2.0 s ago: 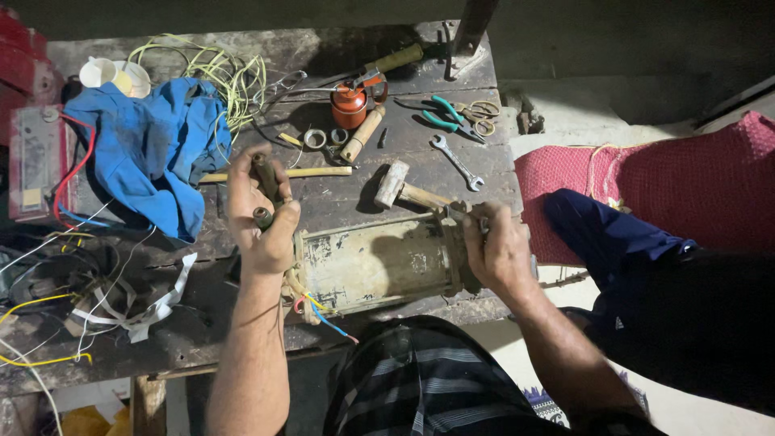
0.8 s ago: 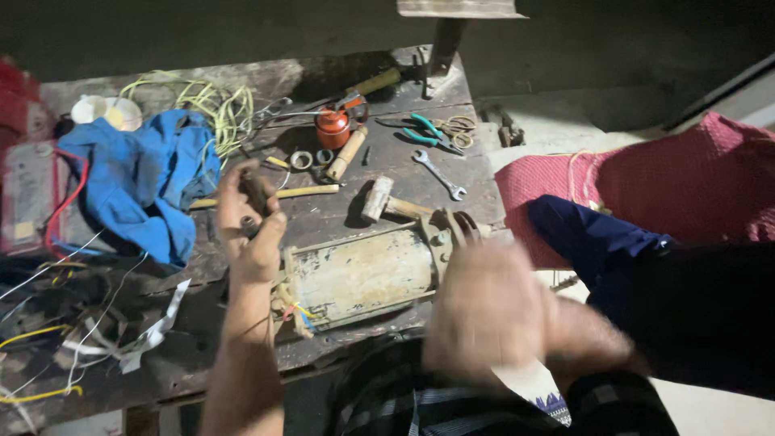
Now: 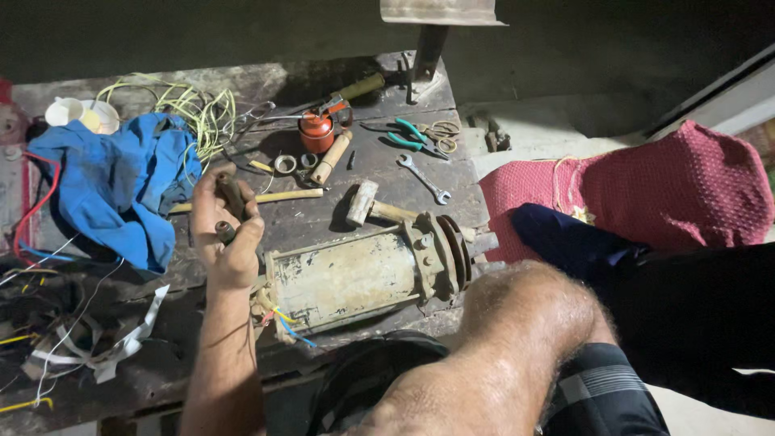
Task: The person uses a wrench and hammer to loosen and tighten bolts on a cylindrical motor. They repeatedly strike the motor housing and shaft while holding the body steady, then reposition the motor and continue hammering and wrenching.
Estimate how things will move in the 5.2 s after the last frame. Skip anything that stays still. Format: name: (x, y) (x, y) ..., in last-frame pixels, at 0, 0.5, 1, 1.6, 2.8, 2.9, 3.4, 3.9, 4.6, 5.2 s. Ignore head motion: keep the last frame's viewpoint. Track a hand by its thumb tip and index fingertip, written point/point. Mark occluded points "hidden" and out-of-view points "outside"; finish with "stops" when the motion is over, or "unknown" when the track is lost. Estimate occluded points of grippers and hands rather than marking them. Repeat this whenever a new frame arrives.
steel wrench: hidden (449, 204) (436, 214) (418, 216) (415, 220) (414, 222) (419, 217) (420, 195) (427, 196) (427, 217)
right hand: outside/(350, 432) (452, 175)/(464, 167) (439, 213)/(446, 206) (427, 191)/(422, 184) (424, 214)/(425, 205) (423, 219)/(424, 210) (433, 186)/(424, 175) (403, 128)/(392, 135) (415, 135)/(419, 139) (422, 164)/(426, 166)

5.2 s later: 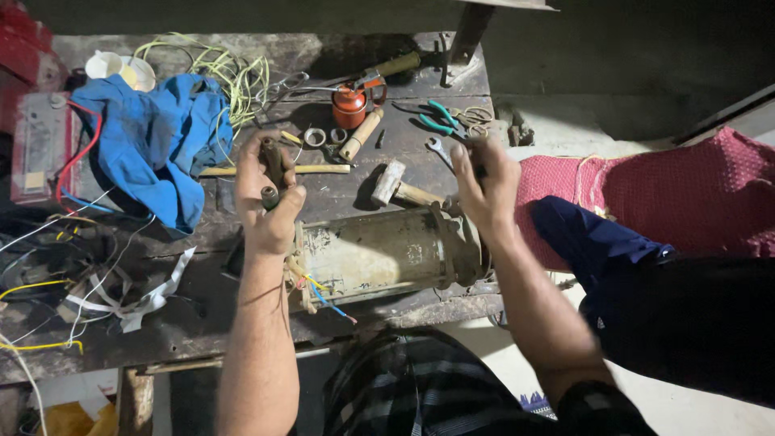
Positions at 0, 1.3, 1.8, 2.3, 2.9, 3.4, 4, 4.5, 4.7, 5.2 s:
steel wrench: (457, 202) hidden (448, 184) (450, 185) (469, 182) (451, 212) (446, 210) stops
right hand: (458, 148)/(461, 151) (451, 164)/(453, 158) (430, 131)/(436, 132) (432, 125)/(437, 123) (494, 126)/(493, 128) (477, 191)/(471, 180) (489, 213)/(472, 206) (483, 213)/(472, 217) (486, 223)/(471, 221) (486, 213)/(470, 203)

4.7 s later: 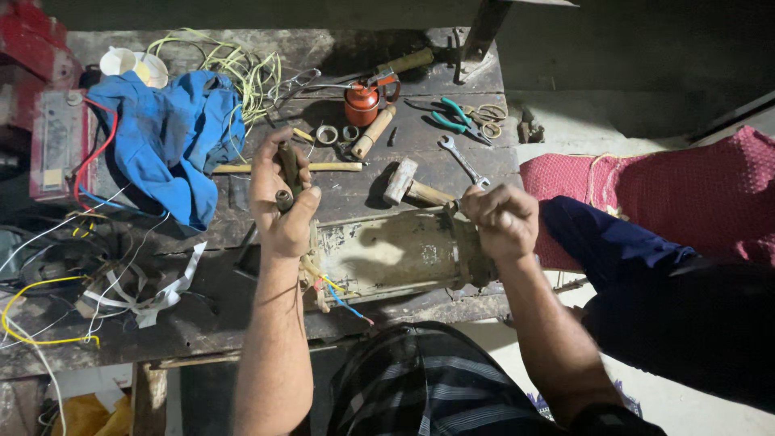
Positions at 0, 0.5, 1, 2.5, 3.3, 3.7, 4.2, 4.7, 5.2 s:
olive-handled pliers: (289, 172) (288, 172) (291, 170) (294, 168) (311, 191) (271, 187) (283, 183) (291, 159) (301, 163)
steel wrench: (460, 206) (459, 204) (464, 205) (467, 191) (469, 180) (472, 189) (472, 189) (480, 182) (481, 188)
left hand: (313, 192)/(288, 132) (314, 190)/(286, 129) (313, 188)/(289, 127) (316, 187)/(302, 137) (329, 203)/(319, 151) (300, 187)/(278, 154) (294, 178)/(272, 170) (321, 167)/(279, 127) (332, 181)/(302, 121)
right hand: (504, 218)/(487, 216) (504, 208)/(486, 197) (500, 204)/(488, 189) (465, 132)/(474, 140) (453, 112)/(456, 126) (456, 114)/(468, 108) (477, 109)/(475, 115) (515, 112)/(491, 122) (521, 124)/(499, 130)

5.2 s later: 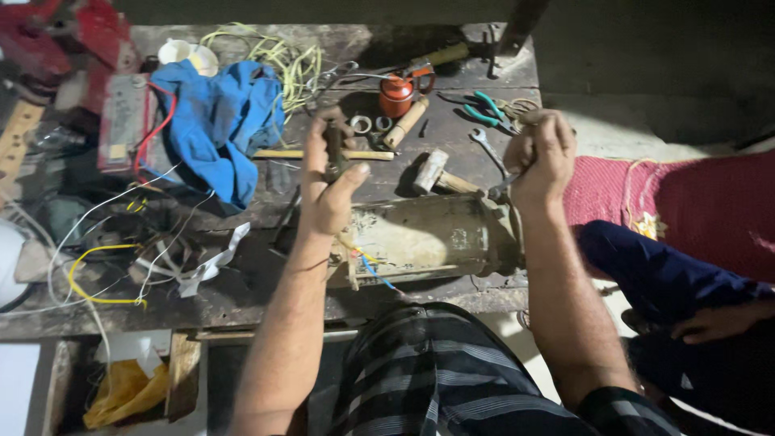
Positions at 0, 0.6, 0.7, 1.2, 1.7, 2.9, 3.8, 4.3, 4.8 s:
olive-handled pliers: (335, 151) (328, 141) (333, 144) (325, 133) (327, 137) (331, 128) (308, 168) (285, 339) (321, 364)
steel wrench: (507, 183) (495, 184) (496, 183) (493, 185) (488, 181) (487, 175) (522, 180) (559, 222) (559, 285)
beige cylindrical motor: (426, 239) (426, 239) (426, 239) (426, 239) (426, 239) (426, 239) (426, 238) (423, 262) (423, 262)
left hand: (365, 170)/(338, 112) (343, 128)/(328, 84) (345, 124)/(331, 90) (345, 119)/(333, 89) (342, 123)/(347, 114) (347, 128)/(346, 131) (296, 132)/(296, 99) (302, 343)/(286, 298) (349, 366)/(336, 332)
right hand: (550, 120)/(527, 126) (530, 120)/(508, 133) (528, 106)/(510, 124) (523, 106)/(512, 119) (471, 111)/(480, 110) (451, 109)/(458, 114) (521, 178)/(531, 175) (561, 224)/(548, 236) (558, 287)/(549, 299)

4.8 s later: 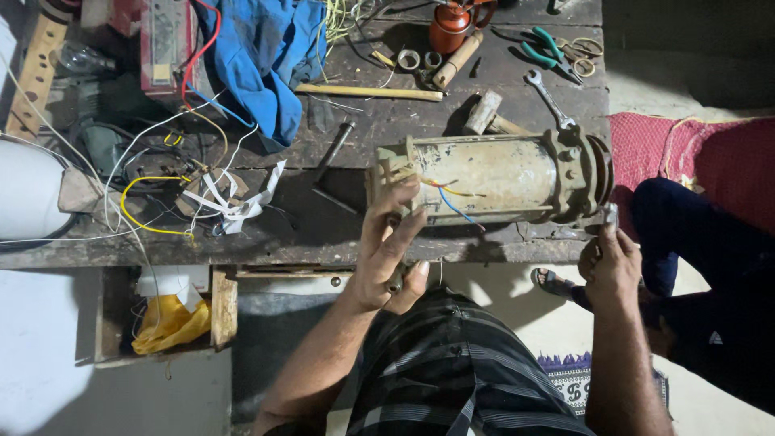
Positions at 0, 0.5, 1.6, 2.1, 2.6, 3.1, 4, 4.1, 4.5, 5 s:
olive-handled pliers: (397, 257) (418, 280) (420, 262) (427, 266) (424, 262) (421, 262) (396, 247) (396, 247) (406, 270) (378, 263)
steel wrench: (610, 223) (587, 241) (569, 223) (567, 193) (594, 200) (576, 205) (592, 226) (575, 236) (556, 236) (560, 238)
left hand: (419, 266)/(422, 218) (438, 276)/(438, 255) (435, 264)/(419, 217) (439, 266)/(430, 227) (434, 266)/(423, 224) (431, 264)/(417, 222) (406, 256)/(366, 214) (406, 256)/(366, 215) (418, 284)/(399, 269) (384, 281)/(347, 257)
right hand: (609, 224)/(598, 238) (583, 265)/(584, 236) (563, 234)/(572, 237) (584, 120)/(580, 123) (628, 176)/(618, 186) (592, 203)/(598, 202) (604, 232)/(608, 232) (584, 245)/(590, 240) (555, 265)/(564, 252) (557, 264)/(565, 254)

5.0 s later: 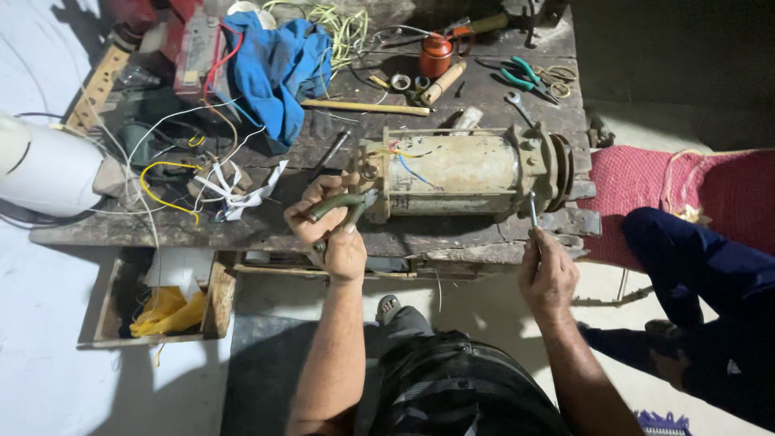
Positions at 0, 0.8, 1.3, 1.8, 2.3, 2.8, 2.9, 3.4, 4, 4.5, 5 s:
olive-handled pliers: (344, 208) (381, 220) (380, 220) (386, 215) (393, 216) (391, 217) (391, 216) (387, 215) (381, 224) (386, 219) (392, 219)
steel wrench: (533, 217) (533, 210) (568, 177) (587, 160) (533, 213) (540, 195) (540, 193) (542, 122) (586, 201) (556, 209) (536, 206)
left hand: (349, 225)/(316, 201) (404, 233)/(385, 182) (399, 221)/(388, 181) (407, 222)/(391, 180) (412, 221)/(395, 179) (412, 222)/(396, 181) (411, 220)/(395, 179) (403, 223)/(387, 182) (396, 232)/(374, 186) (403, 227)/(380, 181) (408, 227)/(387, 181)
right hand: (533, 243)/(538, 231) (531, 235)/(531, 221) (560, 165)/(569, 157) (627, 142)/(631, 138) (530, 236)/(536, 237) (548, 210)/(550, 208) (550, 202)/(553, 199) (535, 127)/(533, 109) (605, 200)/(610, 200) (571, 223)/(575, 216) (536, 227)/(543, 211)

